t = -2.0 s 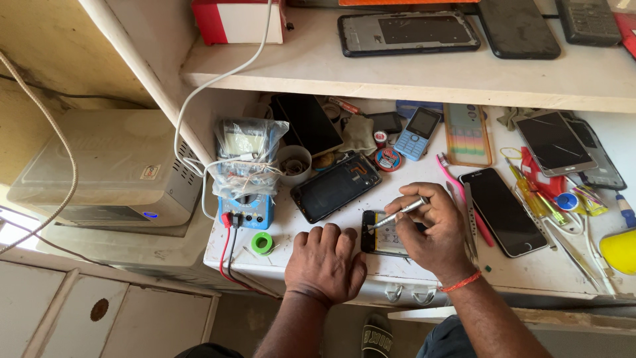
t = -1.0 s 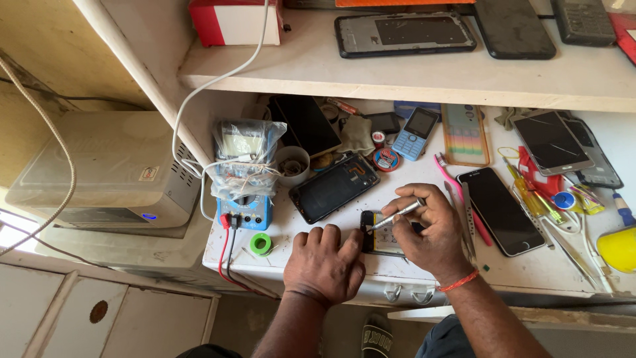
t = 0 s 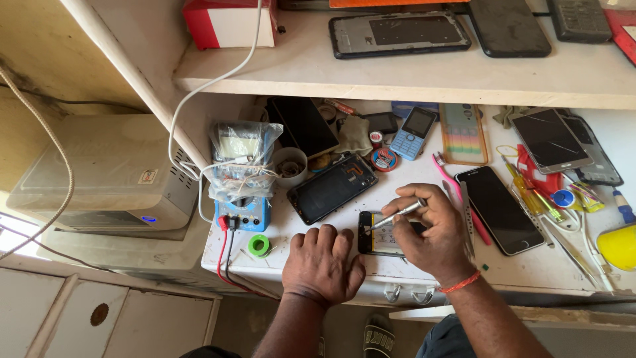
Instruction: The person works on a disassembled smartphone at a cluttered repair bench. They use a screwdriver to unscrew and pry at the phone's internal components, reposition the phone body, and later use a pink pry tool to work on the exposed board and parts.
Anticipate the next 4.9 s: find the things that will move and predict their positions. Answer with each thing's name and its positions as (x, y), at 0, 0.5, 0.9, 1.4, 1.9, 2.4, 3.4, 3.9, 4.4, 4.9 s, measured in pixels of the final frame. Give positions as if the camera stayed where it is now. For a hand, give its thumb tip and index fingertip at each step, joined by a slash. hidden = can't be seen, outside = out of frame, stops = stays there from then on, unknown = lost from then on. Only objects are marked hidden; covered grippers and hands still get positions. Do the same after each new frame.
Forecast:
silver precision screwdriver: (396, 215) (396, 216) (393, 219) (387, 221) (370, 218) (373, 218) (369, 221) (378, 214) stops
right hand: (398, 218)/(401, 193) (396, 219)/(396, 194) (394, 221)/(396, 196) (386, 222)/(386, 197) (365, 221)/(362, 195) (366, 225)/(359, 200) (378, 226)/(361, 208) (361, 220)/(375, 197) (360, 224)/(373, 180) (370, 223)/(367, 183)

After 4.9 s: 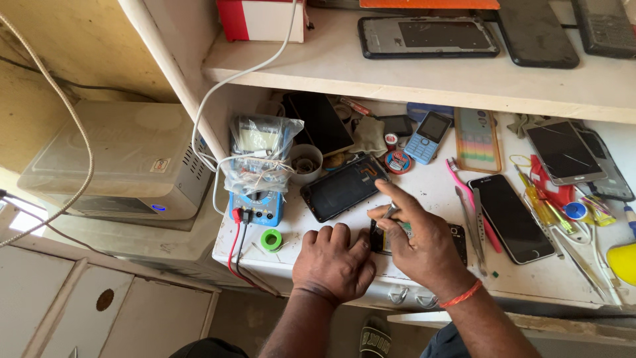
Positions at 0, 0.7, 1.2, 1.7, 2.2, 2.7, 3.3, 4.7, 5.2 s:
silver precision screwdriver: (390, 212) (394, 211) (397, 210) (400, 212) (398, 213) (418, 200) (396, 211) (420, 195) (419, 196)
right hand: (384, 222)/(384, 182) (384, 220)/(390, 179) (389, 220)/(403, 174) (389, 226)/(408, 172) (391, 219)/(401, 176) (414, 206)/(431, 169) (392, 216)/(399, 181) (421, 195)/(437, 168) (421, 196)/(436, 169)

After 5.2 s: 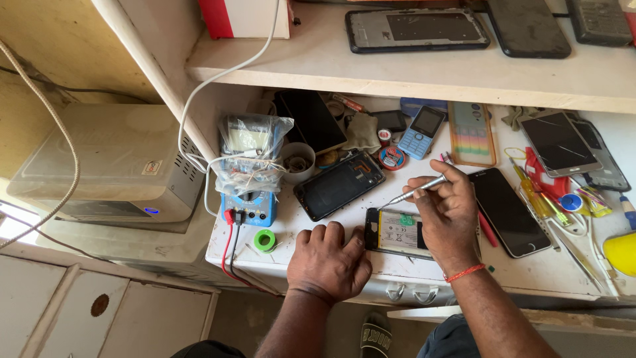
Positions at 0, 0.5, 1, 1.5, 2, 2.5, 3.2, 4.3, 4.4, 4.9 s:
silver precision screwdriver: (414, 192) (417, 191) (414, 191) (410, 194) (396, 210) (413, 195) (418, 190) (428, 184) (428, 185) (419, 191)
right hand: (416, 192)/(431, 164) (419, 192)/(434, 164) (415, 194)/(429, 165) (410, 198)/(421, 169) (396, 215)/(393, 191) (414, 197)/(428, 169) (420, 188)/(438, 164) (432, 184)/(451, 161) (433, 185)/(452, 161) (421, 191)/(436, 166)

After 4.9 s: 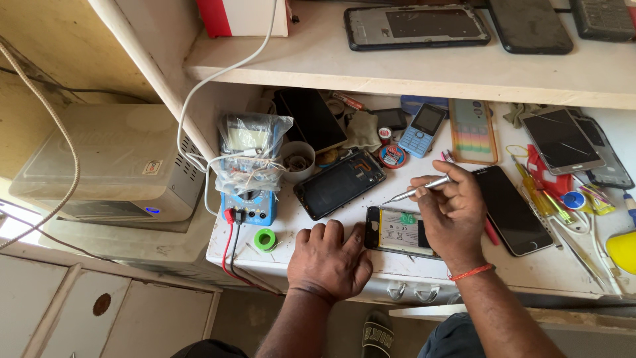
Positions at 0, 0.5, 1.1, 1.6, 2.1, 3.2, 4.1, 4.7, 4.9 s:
silver precision screwdriver: (417, 190) (414, 192) (412, 194) (403, 195) (391, 196) (388, 190) stops
right hand: (419, 190)/(434, 165) (417, 192)/(431, 167) (416, 195)/(429, 170) (405, 197)/(411, 167) (388, 200)/(387, 170) (378, 196)/(383, 165) (382, 193)/(383, 169) stops

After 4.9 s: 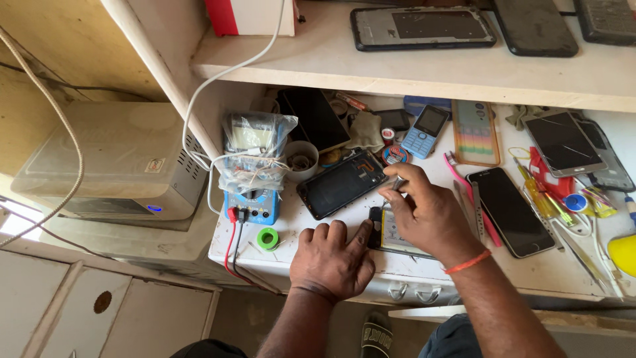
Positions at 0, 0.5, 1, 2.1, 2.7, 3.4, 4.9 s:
right hand: (386, 193)/(392, 169) (385, 197)/(390, 172) (381, 191)/(392, 155) (391, 191)/(396, 161) (385, 191)/(387, 164) (393, 193)/(391, 165) (391, 191)/(406, 155)

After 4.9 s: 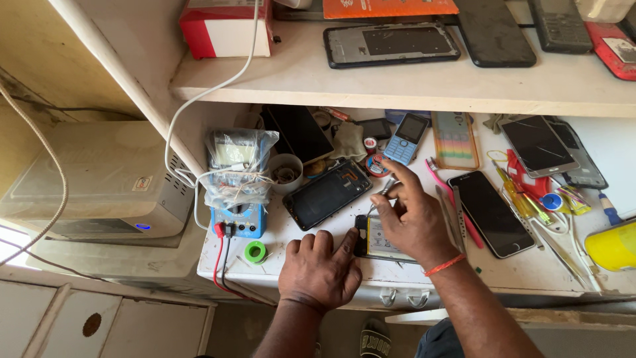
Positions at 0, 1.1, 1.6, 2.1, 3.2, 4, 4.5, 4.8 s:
silver precision screwdriver: (383, 194) (413, 196) (393, 216) (388, 211) (345, 160) (380, 181) (377, 181) (375, 185)
black phone back cover: (328, 194) (328, 194) (328, 194) (328, 194) (326, 199) (342, 204) stops
left hand: (355, 265)/(354, 228) (354, 266)/(339, 248) (355, 265)/(342, 238) stops
right hand: (373, 200)/(385, 164) (413, 195)/(428, 185) (408, 271)/(405, 218) (388, 265)/(380, 220) (355, 196)/(335, 164) (389, 189)/(387, 182) (373, 199)/(378, 176) (375, 190)/(375, 183)

